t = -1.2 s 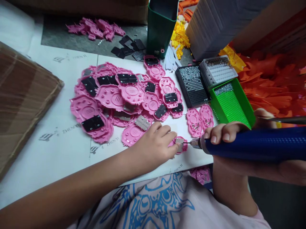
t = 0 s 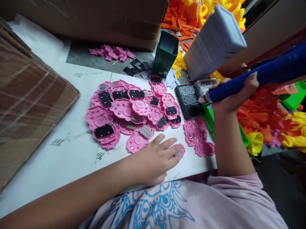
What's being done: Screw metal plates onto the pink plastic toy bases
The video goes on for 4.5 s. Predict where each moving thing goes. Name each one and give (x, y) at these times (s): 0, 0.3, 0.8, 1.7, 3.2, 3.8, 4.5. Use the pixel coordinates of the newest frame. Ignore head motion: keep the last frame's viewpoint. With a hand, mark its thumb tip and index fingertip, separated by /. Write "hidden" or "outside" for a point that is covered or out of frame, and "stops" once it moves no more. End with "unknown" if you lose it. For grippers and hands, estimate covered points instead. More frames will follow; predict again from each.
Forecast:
blue electric screwdriver: (256, 77) (253, 80) (258, 88) (232, 146) (249, 89) (249, 86) (242, 142)
left hand: (169, 173)/(181, 157) (170, 173)/(179, 156) (168, 173)/(179, 154) (169, 173)/(179, 153) (171, 173)/(177, 153) (171, 173)/(177, 154) (175, 165)/(178, 149)
right hand: (258, 77)/(241, 68) (254, 79)/(238, 73) (280, 83)/(257, 69) (283, 162)/(241, 125) (268, 84)/(248, 73) (260, 84)/(246, 72) outside/(250, 118)

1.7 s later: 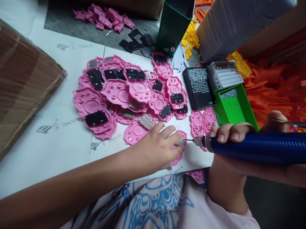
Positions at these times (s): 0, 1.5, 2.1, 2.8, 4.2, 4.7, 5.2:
blue electric screwdriver: (258, 148) (289, 70) (290, 66) (279, 144) (253, 162) (298, 146) outside
pink toy base with grey plate: (177, 147) (177, 147) (177, 146) (179, 144) (179, 144) (178, 145) (168, 119)
left hand: (171, 167)/(182, 147) (172, 166)/(180, 147) (172, 166)/(180, 147) (177, 159)/(181, 142) (179, 157)/(181, 143) (178, 159)/(182, 143) (173, 137)/(177, 113)
right hand: outside/(280, 119) outside/(293, 45) outside/(288, 44) unknown

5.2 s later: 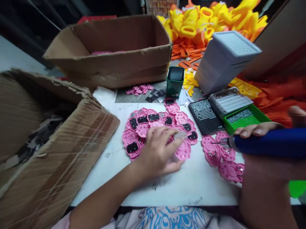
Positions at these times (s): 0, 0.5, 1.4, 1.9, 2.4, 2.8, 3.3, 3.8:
pink toy base with grey plate: (181, 146) (171, 129) stops
pink toy base: (211, 150) (211, 150) (200, 159) (197, 162) stops
black rectangular plate: hidden hidden hidden hidden hidden hidden (171, 110) (202, 163)
left hand: (184, 161)/(184, 141) (181, 150)/(184, 137) (199, 173)/(201, 167) (154, 103)/(153, 101) (148, 102)/(145, 99) (147, 94)/(145, 92) (169, 117)/(162, 115) (191, 161)/(199, 163)

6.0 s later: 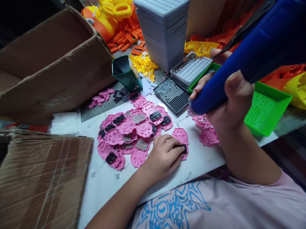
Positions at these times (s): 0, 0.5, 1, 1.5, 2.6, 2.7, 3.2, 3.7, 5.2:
blue electric screwdriver: (249, 62) (239, 65) (232, 69) (247, 34) (214, 10) (225, 1) (210, 137) (210, 137) (180, 155)
left hand: (181, 155)/(185, 150) (182, 155)/(185, 152) (181, 152)/(182, 153) (180, 155)/(181, 155) (178, 155)/(178, 156) (177, 155)/(178, 156) (179, 155)/(179, 156) (179, 155)/(178, 157) (180, 156)/(178, 159)
right hand: (229, 75)/(212, 86) (228, 72)/(209, 88) (227, 73)/(208, 84) (229, 46)/(214, 58) (192, 38)/(188, 42) (201, 29)/(193, 33) (257, 155)/(202, 109) (238, 151)/(199, 114) (192, 173)/(179, 128)

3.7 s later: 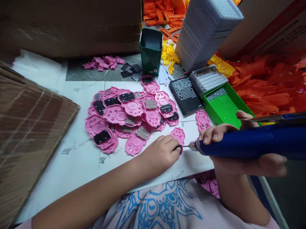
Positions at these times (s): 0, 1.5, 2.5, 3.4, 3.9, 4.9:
blue electric screwdriver: (251, 142) (225, 152) (261, 50) (259, 94) (235, 131) (224, 138)
pink toy base: (177, 141) (177, 140) (178, 149) (176, 148) (173, 149) (174, 150)
black rectangular plate: (178, 149) (179, 148) hidden (175, 140) stops
left hand: (180, 151)/(176, 153) (179, 153)/(175, 155) (173, 155)/(173, 158) (173, 145)/(174, 138) (174, 146)/(173, 139) (172, 144)/(173, 139)
right hand: (285, 160)/(244, 120) (256, 170)/(227, 126) (246, 51)/(239, 48) outside/(263, 60) (278, 146)/(237, 102) (270, 143)/(231, 111)

